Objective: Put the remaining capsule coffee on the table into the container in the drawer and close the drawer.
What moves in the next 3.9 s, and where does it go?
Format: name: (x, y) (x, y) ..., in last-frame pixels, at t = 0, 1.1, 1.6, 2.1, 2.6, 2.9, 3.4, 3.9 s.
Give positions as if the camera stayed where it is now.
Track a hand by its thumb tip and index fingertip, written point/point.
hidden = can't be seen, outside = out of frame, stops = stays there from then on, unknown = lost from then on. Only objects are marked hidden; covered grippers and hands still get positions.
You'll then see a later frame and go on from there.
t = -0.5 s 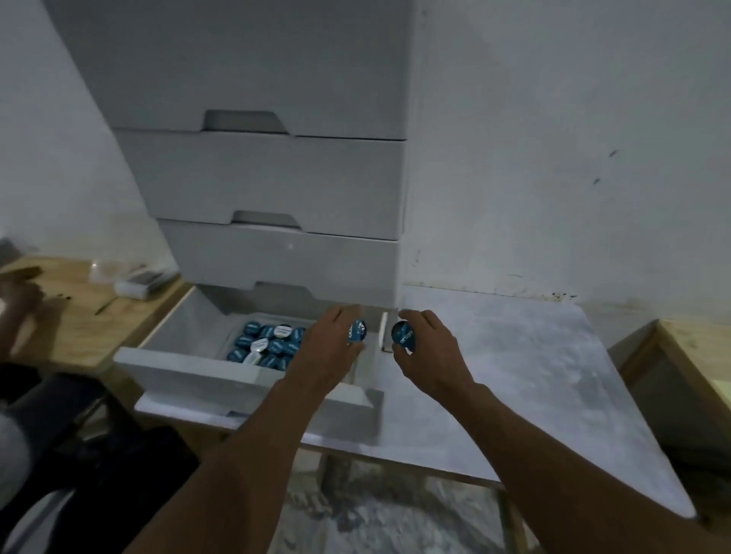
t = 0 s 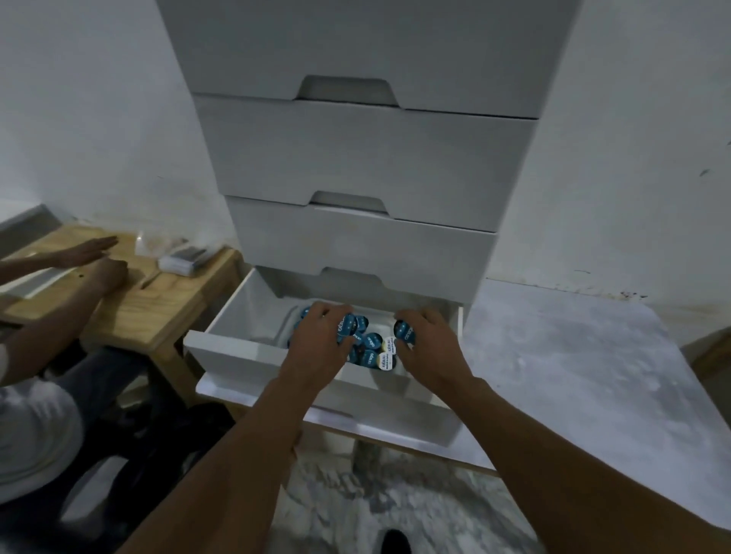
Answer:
blue coffee capsule: (346, 326) (372, 311) (376, 316) (377, 319) (376, 318) (376, 318) hidden hidden
blue coffee capsule: (403, 331) (392, 320) (391, 319) (391, 324) (392, 323) (393, 324) hidden hidden
left hand: (351, 335)/(348, 303) (371, 323)/(375, 302) (369, 322)/(376, 308) (368, 321)/(375, 316) (369, 318)/(374, 313) (357, 313)/(361, 308) (324, 317)/(328, 311) (269, 407)/(276, 361)
right hand: (399, 339)/(397, 314) (391, 330)/(394, 314) (394, 326)/(395, 317) (396, 328)/(398, 320) (396, 325)/(398, 316) (395, 321)/(401, 313) (375, 330)/(385, 319) (302, 421)/(336, 382)

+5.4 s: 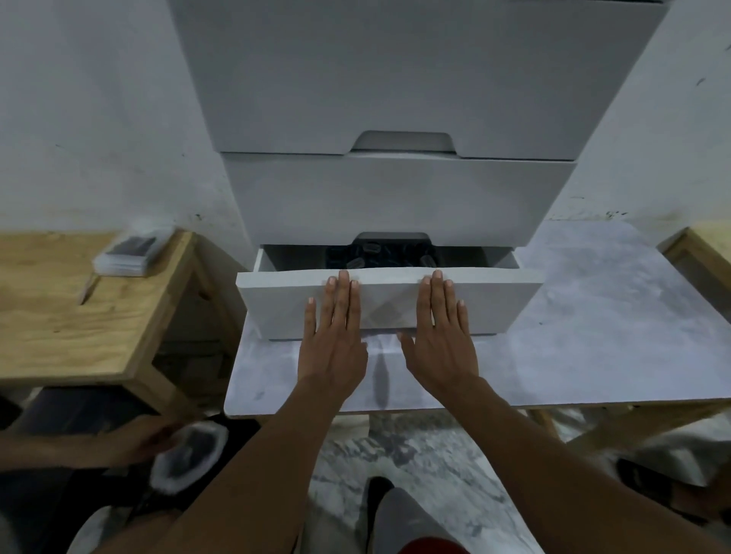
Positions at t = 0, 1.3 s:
white plastic drawer: (388, 300) (386, 274)
left hand: (364, 339)/(349, 283) (369, 297)/(350, 257)
right hand: (400, 332)/(428, 283) (387, 295)/(418, 258)

